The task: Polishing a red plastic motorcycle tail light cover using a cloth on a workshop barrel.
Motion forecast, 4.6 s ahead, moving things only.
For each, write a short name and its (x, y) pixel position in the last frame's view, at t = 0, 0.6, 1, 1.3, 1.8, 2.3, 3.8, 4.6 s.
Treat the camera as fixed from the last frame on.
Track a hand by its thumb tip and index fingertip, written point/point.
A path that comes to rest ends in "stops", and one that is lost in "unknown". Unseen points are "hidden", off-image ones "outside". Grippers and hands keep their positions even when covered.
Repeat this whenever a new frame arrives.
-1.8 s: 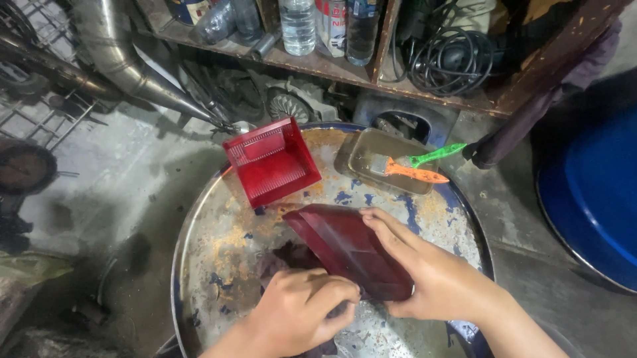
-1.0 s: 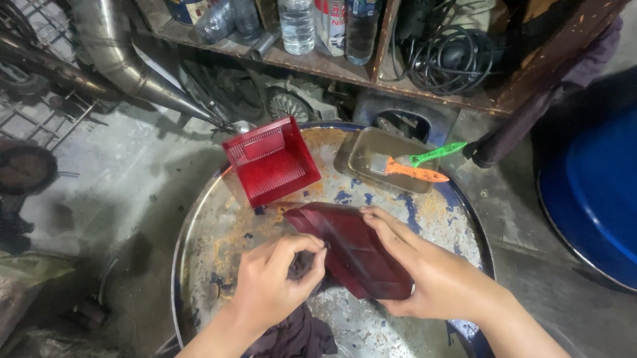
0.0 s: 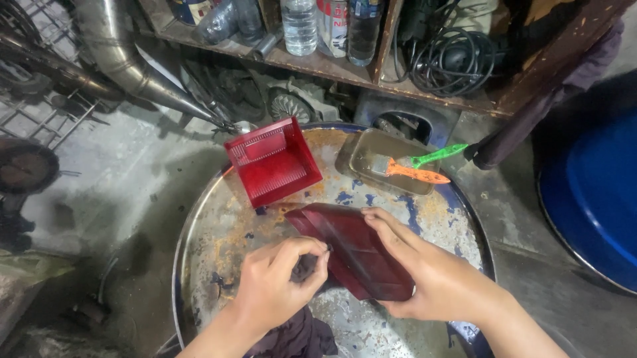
small dark polishing scrap: (328, 248) (311, 231) hidden hidden hidden hidden hidden hidden
left hand: (323, 252)/(318, 252) (307, 235)/(298, 229) (334, 266)/(332, 265) (311, 238)/(302, 231) (356, 290)/(352, 285) (344, 280)/(348, 283) (303, 233)/(305, 226) (298, 237)/(287, 219)
right hand: (379, 306)/(364, 214) (378, 309)/(363, 216) (379, 307)/(364, 215) (377, 308)/(364, 217) (388, 307)/(367, 214) (384, 305)/(367, 212) (372, 308)/(361, 215) (366, 314)/(355, 238)

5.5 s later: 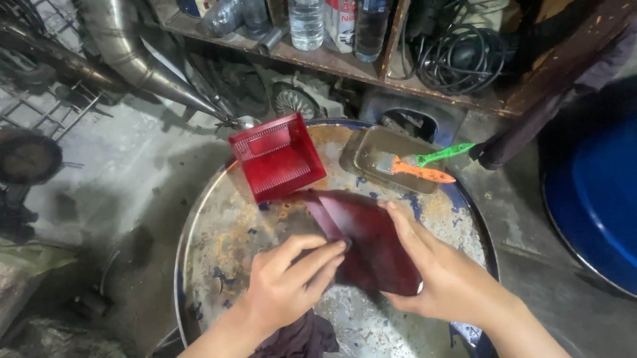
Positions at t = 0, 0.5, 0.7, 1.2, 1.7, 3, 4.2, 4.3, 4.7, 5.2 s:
dark red plastic tail light cover: (366, 242) (365, 241) (364, 244) (357, 228) (361, 227) (353, 231) stops
small dark polishing scrap: (346, 244) (382, 279) (363, 262) (319, 220) (323, 227) (357, 269) (355, 263) stops
left hand: (339, 253)/(340, 244) (354, 285)/(378, 279) (338, 249)/(339, 241) (312, 227)/(315, 219) (307, 236)/(319, 225) (345, 272)/(354, 266) stops
right hand: (389, 300)/(388, 204) (395, 299)/(387, 207) (380, 304)/(379, 213) (364, 304)/(353, 240) (340, 310)/(333, 243) (360, 308)/(387, 206) stops

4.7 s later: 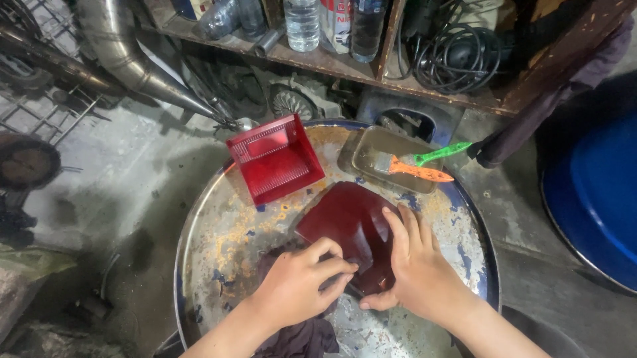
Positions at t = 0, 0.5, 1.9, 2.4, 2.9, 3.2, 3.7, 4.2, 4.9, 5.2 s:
small dark polishing scrap: (354, 264) (354, 264) (354, 263) (354, 263) (354, 263) (354, 263) (363, 273) (346, 248) (377, 255) (379, 258)
left hand: (348, 274)/(352, 267) (348, 274)/(352, 268) (349, 274)/(352, 269) (349, 274)/(350, 269) (349, 274)/(350, 269) (350, 274)/(351, 269) (348, 288)/(362, 279) (334, 262)/(343, 255) (369, 265)/(374, 260) (370, 266)/(378, 259)
right hand: (357, 311)/(387, 210) (357, 311)/(387, 210) (357, 311)/(387, 211) (357, 310)/(387, 211) (358, 311)/(387, 210) (357, 311)/(387, 210) (356, 311)/(387, 210) (354, 307)/(393, 206) (363, 302)/(415, 230) (361, 302)/(412, 234)

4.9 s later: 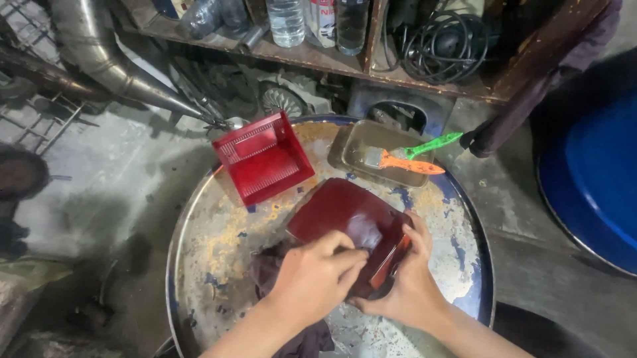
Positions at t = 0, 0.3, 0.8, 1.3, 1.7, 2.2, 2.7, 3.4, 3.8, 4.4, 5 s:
small dark polishing scrap: (366, 252) (368, 255) (355, 248) hidden hidden hidden hidden hidden hidden (333, 283) hidden
left hand: (359, 262)/(363, 257) (359, 263)/(367, 256) (347, 253)/(352, 249) (332, 277)/(333, 269) (323, 283)/(332, 279) (330, 284)/(342, 269) (333, 268)/(334, 265) (335, 282)/(332, 275) (338, 274)/(349, 271) (323, 285)/(331, 283) (332, 271)/(321, 271)
right hand: (355, 299)/(403, 225) (354, 300)/(401, 229) (349, 297)/(398, 233) (348, 298)/(394, 233) stops

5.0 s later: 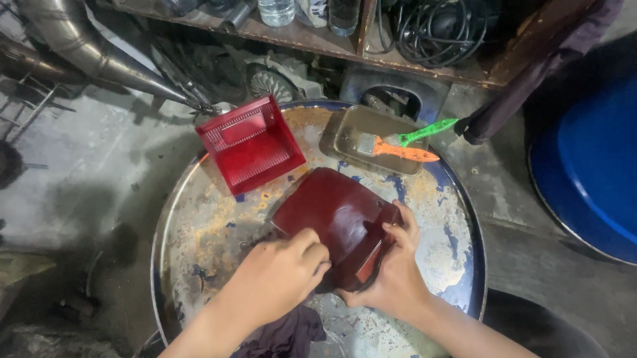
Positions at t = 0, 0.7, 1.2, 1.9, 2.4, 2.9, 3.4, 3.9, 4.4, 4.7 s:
left hand: (323, 263)/(312, 264) (315, 279)/(324, 275) (333, 277)/(341, 278) (324, 276)/(329, 237) (323, 264)/(312, 229) (306, 278)/(316, 277) (326, 272)/(327, 260) (330, 274)/(330, 266) (327, 268)/(317, 268) (311, 283)/(321, 275)

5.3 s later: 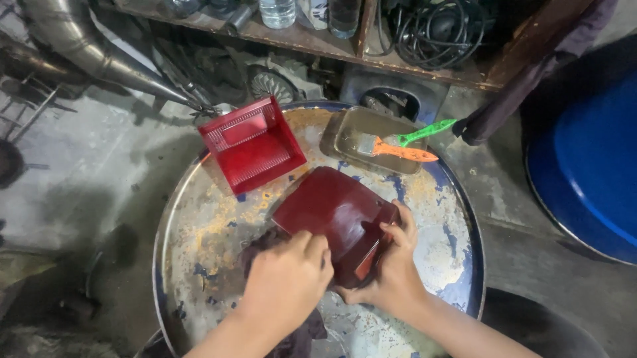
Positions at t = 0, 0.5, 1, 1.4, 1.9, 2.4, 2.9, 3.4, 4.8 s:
left hand: (323, 250)/(314, 265) (325, 266)/(316, 264) (322, 270)/(326, 270) (330, 278)/(332, 268) (331, 269)/(331, 250) (327, 272)/(333, 267) (327, 266)/(318, 266) (307, 265)/(318, 266) (331, 269)/(327, 261)
right hand: (335, 291)/(380, 225) (336, 289)/(380, 224) (336, 290)/(380, 223) (335, 289)/(379, 223) (336, 288)/(382, 222) (336, 289)/(381, 222) (335, 287)/(380, 222) (336, 287)/(380, 223) (344, 303)/(393, 214)

